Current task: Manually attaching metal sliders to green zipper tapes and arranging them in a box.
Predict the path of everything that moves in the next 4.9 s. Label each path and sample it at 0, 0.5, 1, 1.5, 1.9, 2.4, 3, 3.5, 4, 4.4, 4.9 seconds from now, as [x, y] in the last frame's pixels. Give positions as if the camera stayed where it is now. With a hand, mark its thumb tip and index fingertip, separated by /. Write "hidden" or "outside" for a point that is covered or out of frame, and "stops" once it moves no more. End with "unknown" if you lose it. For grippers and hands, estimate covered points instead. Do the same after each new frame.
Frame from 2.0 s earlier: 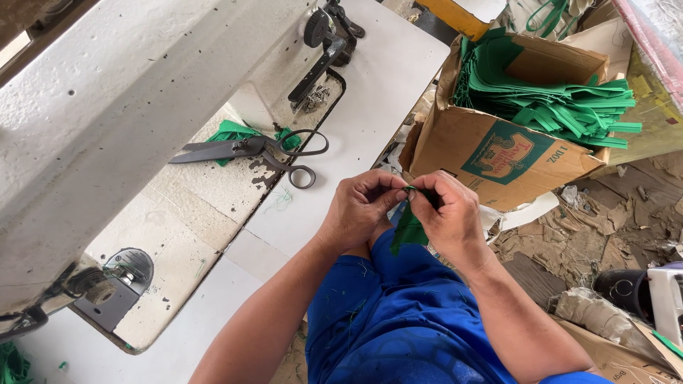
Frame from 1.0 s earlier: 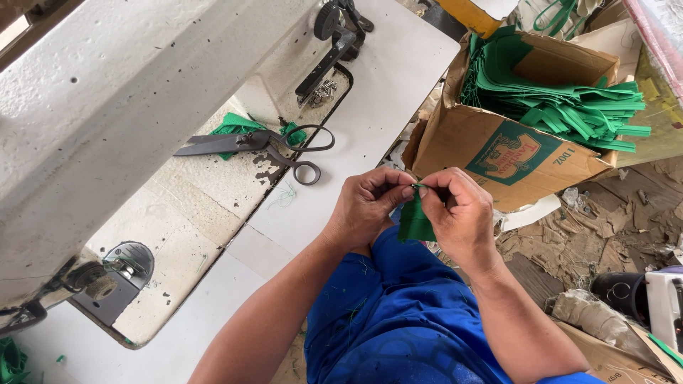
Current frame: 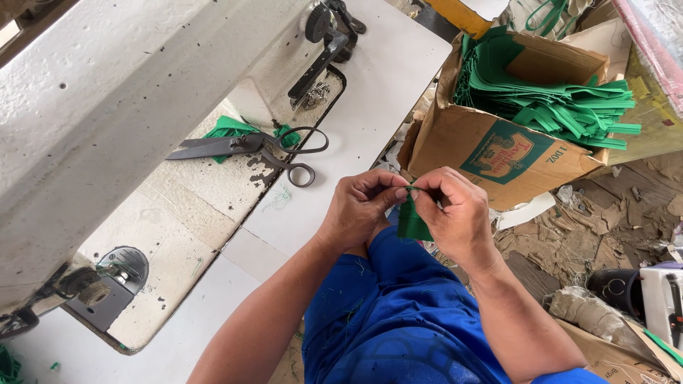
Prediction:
green zipper tape: [412, 219] [407, 221] [408, 218] [412, 218] [405, 222] [398, 219] [404, 215] [398, 215] stops
left hand: [407, 189]/[408, 185] [405, 191]/[408, 185] [405, 191]/[407, 186] [406, 190]/[408, 188] [407, 192]/[408, 190] [402, 186]/[406, 182] [399, 188]/[401, 175] [401, 187]/[402, 179] [404, 190]/[398, 171] [410, 191]/[405, 176] [408, 194]/[404, 184]
right hand: [415, 187]/[414, 190] [418, 192]/[418, 194] [414, 190]/[415, 194] [415, 192]/[416, 196] [415, 194]/[414, 195] [406, 196]/[410, 191] [407, 193]/[409, 185] [402, 190]/[409, 182] [405, 188]/[416, 172] [409, 190]/[422, 173] [410, 193]/[421, 181]

